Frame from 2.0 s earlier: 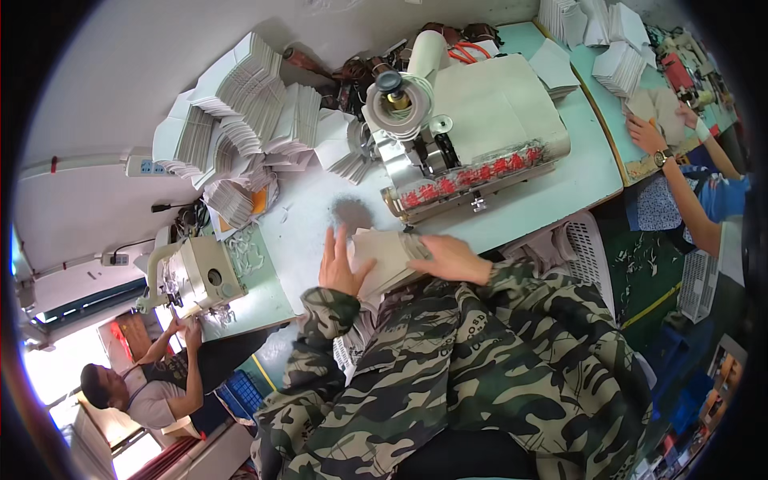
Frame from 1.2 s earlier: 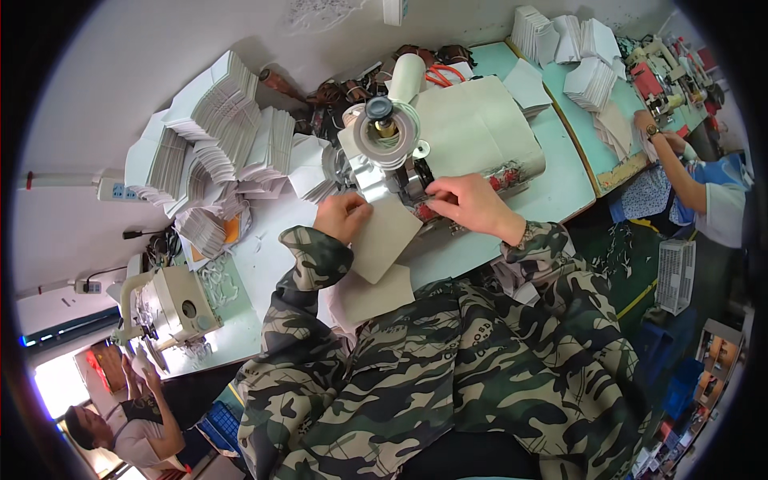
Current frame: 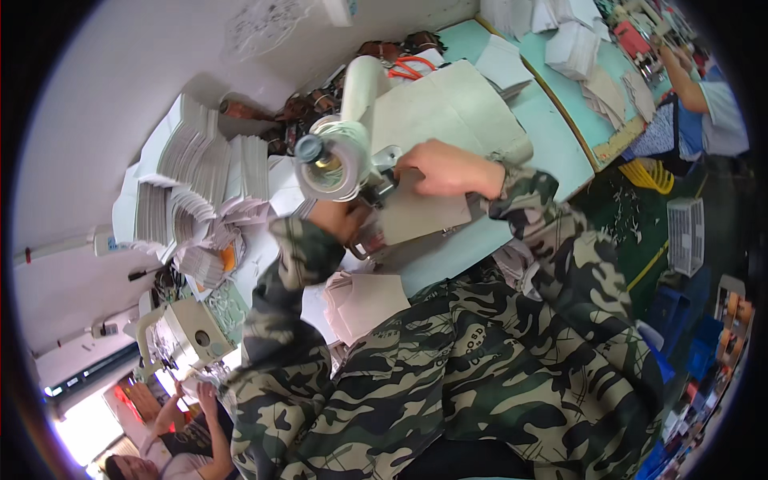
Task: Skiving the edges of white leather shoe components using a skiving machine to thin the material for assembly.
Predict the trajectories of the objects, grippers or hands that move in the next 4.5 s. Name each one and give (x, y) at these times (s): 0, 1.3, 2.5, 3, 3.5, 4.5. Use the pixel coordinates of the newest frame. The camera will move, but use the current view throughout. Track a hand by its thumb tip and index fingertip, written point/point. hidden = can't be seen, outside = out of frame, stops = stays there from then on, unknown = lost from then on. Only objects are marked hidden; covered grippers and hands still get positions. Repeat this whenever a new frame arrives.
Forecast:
white leather shoe piece: (420, 212) (460, 122) hidden hidden hidden hidden
white leather shoe piece: hidden (408, 252) (456, 123) (456, 123) (456, 123) hidden
white leather shoe piece: hidden hidden hidden (400, 239) (362, 254) (456, 114)
left hand: (366, 216)/(362, 214) (377, 250)/(381, 252) (362, 296)/(359, 283) (373, 215)/(371, 222) (349, 226)/(347, 235) (357, 297)/(352, 288)
right hand: (419, 183)/(400, 164) (409, 217)/(411, 218) (414, 261)/(408, 243) (407, 199)/(403, 182) (412, 246)/(422, 242) (410, 274)/(406, 255)

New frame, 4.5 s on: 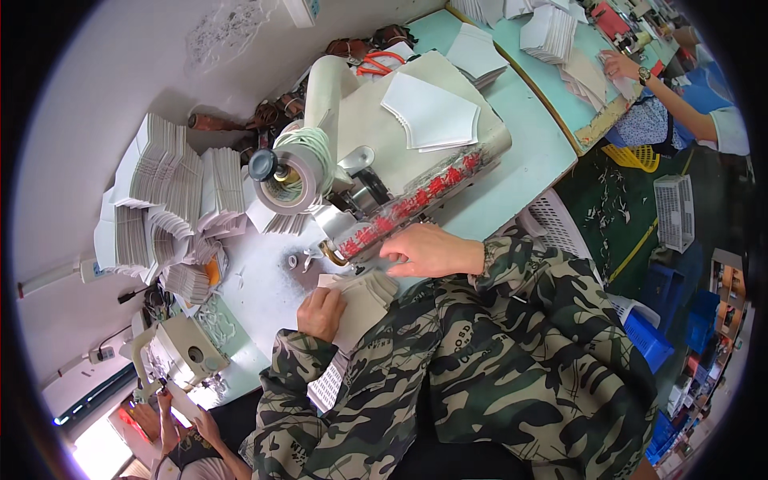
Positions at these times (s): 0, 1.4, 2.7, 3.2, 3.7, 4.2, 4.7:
white leather shoe piece: hidden (381, 263) (421, 115) (421, 157) (421, 157) (400, 168) hidden
white leather shoe piece: hidden hidden (351, 259) (394, 229) (339, 262) (408, 142) (443, 87)
left hand: (343, 302)/(338, 293) (353, 254)/(357, 264) (329, 242)/(332, 243) (352, 220)/(348, 225) (321, 235)/(320, 242) (327, 253)/(316, 250) (338, 300)/(334, 290)
right hand: (394, 276)/(389, 256) (387, 226)/(390, 222) (438, 92)/(439, 87) (395, 207)/(378, 183) (386, 240)/(390, 228) (419, 175)/(397, 141) (457, 135)/(445, 121)

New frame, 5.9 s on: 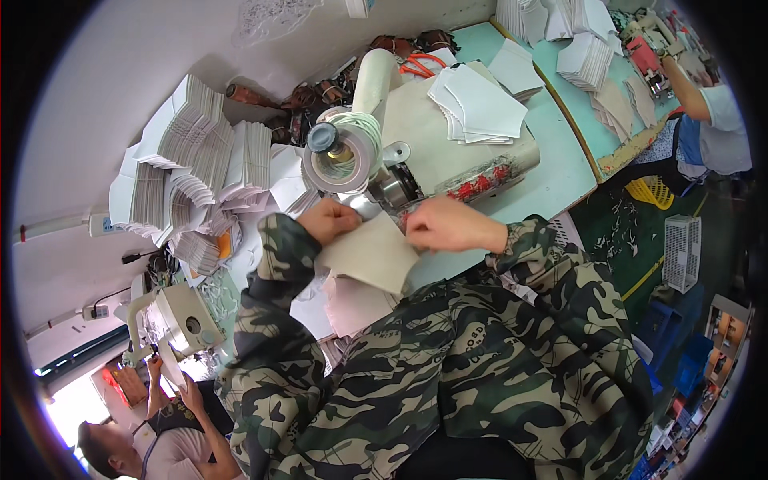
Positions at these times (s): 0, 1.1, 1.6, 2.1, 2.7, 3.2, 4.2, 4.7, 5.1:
white leather shoe piece: (372, 253) (480, 104) (480, 104) (480, 104) (480, 104) (480, 104) hidden hidden hidden
white leather shoe piece: hidden hidden hidden (368, 262) (409, 246) (391, 233) (482, 98) stops
left hand: (357, 223)/(359, 228) (353, 301)/(344, 280) (352, 298)/(346, 285) (361, 223)/(359, 228) (375, 239)/(377, 244) (375, 203)/(374, 182) (352, 288)/(350, 279) (348, 221)/(346, 223) (347, 226)/(343, 225)
right hand: (411, 243)/(419, 244) (414, 255)/(412, 229) (339, 156)/(340, 113) (402, 235)/(408, 225) (408, 209)/(408, 207) (419, 200)/(407, 174) (451, 185)/(446, 161) (419, 212)/(413, 191) (416, 206)/(412, 182)

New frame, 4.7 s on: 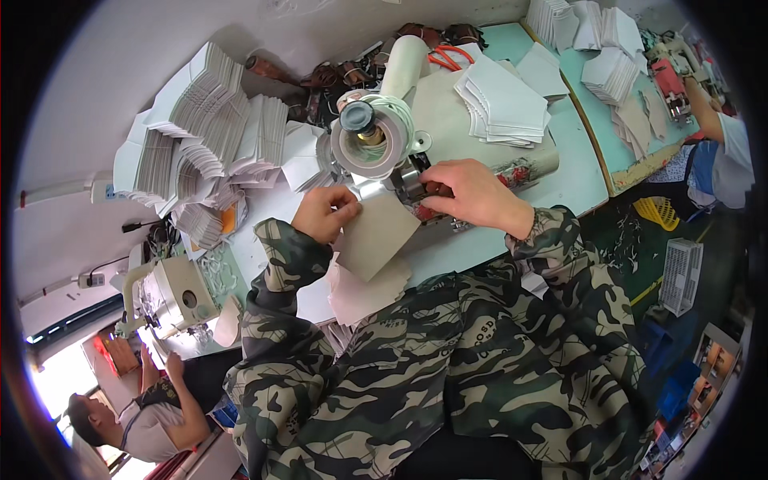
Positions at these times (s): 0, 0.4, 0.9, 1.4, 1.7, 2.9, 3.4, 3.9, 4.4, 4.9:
stack of beige leather pieces: (366, 294) (366, 294) (366, 294) (366, 294) (366, 294) (366, 294) (415, 282) (419, 271) (433, 265) (436, 262)
white leather shoe piece: (376, 235) (373, 239) (437, 243) (371, 236) (406, 217) (504, 88) (510, 90) stops
left hand: (358, 208)/(355, 209) (356, 212)/(351, 211) (393, 226)/(392, 233) (363, 201)/(364, 206) (384, 196)/(382, 183) (357, 290)/(353, 267) (396, 265)/(385, 250) (409, 284)/(381, 264) (414, 254)/(417, 240) (415, 265)/(424, 243)
right hand: (431, 206)/(428, 184) (429, 199)/(427, 174) (424, 206)/(426, 202) (429, 218)/(431, 211) (435, 185)/(429, 163) (502, 129)/(508, 86) (447, 279)/(448, 253) (441, 265)/(444, 224) (444, 267)/(452, 237) (438, 277)/(445, 257)

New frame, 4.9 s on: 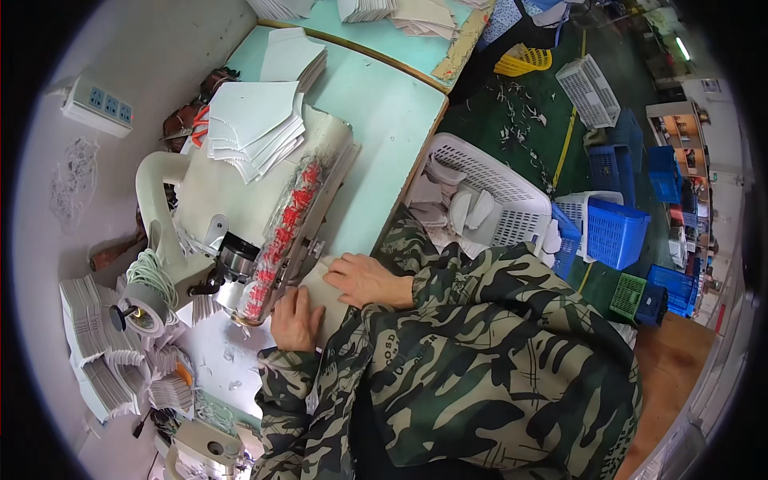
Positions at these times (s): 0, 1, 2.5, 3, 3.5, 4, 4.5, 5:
white leather shoe piece: hidden (294, 273) (249, 115) stops
white leather shoe piece: hidden hidden hidden hidden hidden (253, 326) (277, 280) (253, 332)
left hand: (315, 307)/(304, 286) (236, 291)/(234, 290) (310, 307)/(298, 283) (308, 308)/(296, 291) (307, 314)/(300, 307) (233, 289)/(235, 293) (237, 291)/(236, 292) (245, 301)/(249, 309)
right hand: (343, 299)/(332, 280) (264, 265)/(254, 251) (331, 295)/(326, 278) (323, 294)/(317, 281) (310, 286)/(298, 271) (258, 260)/(243, 241) (262, 267)/(255, 257) (292, 291)/(294, 281)

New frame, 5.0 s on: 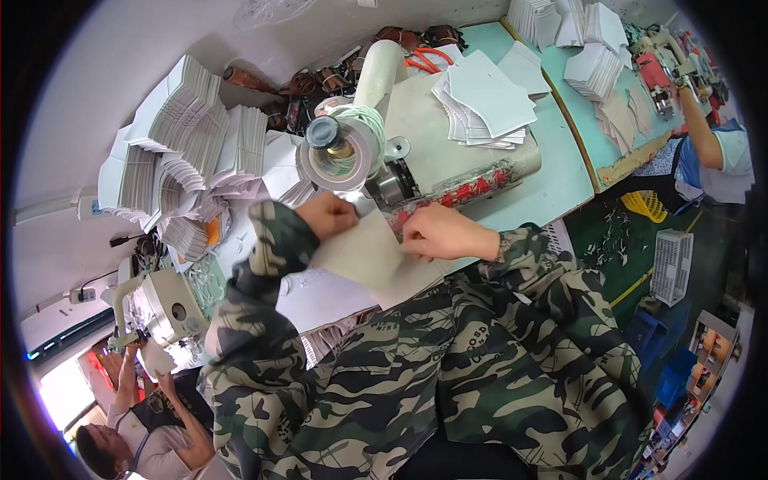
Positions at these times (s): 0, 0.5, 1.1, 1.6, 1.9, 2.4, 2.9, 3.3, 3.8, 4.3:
white leather shoe piece: (362, 253) (422, 204) (423, 261) (487, 82) (491, 85) (491, 85) (491, 85) hidden hidden hidden
white leather shoe piece: hidden hidden hidden hidden (364, 260) (421, 232) (364, 235) (478, 79) (486, 83) (469, 96)
left hand: (356, 221)/(351, 230) (367, 228)/(360, 210) (394, 265)/(394, 258) (394, 268)/(392, 266) (349, 229)/(350, 229) (370, 219)/(369, 213) (352, 211)/(352, 209) (397, 265)/(397, 253) (394, 263)/(394, 257) (404, 277)/(405, 270)
right hand: (408, 246)/(413, 239) (435, 170)/(423, 160) (435, 274)/(423, 252) (493, 128)/(488, 113) (442, 175)/(443, 157) (413, 205)/(410, 195) (409, 211)/(404, 188) (479, 96)/(481, 76) (475, 92)/(502, 61) (452, 133)/(473, 65)

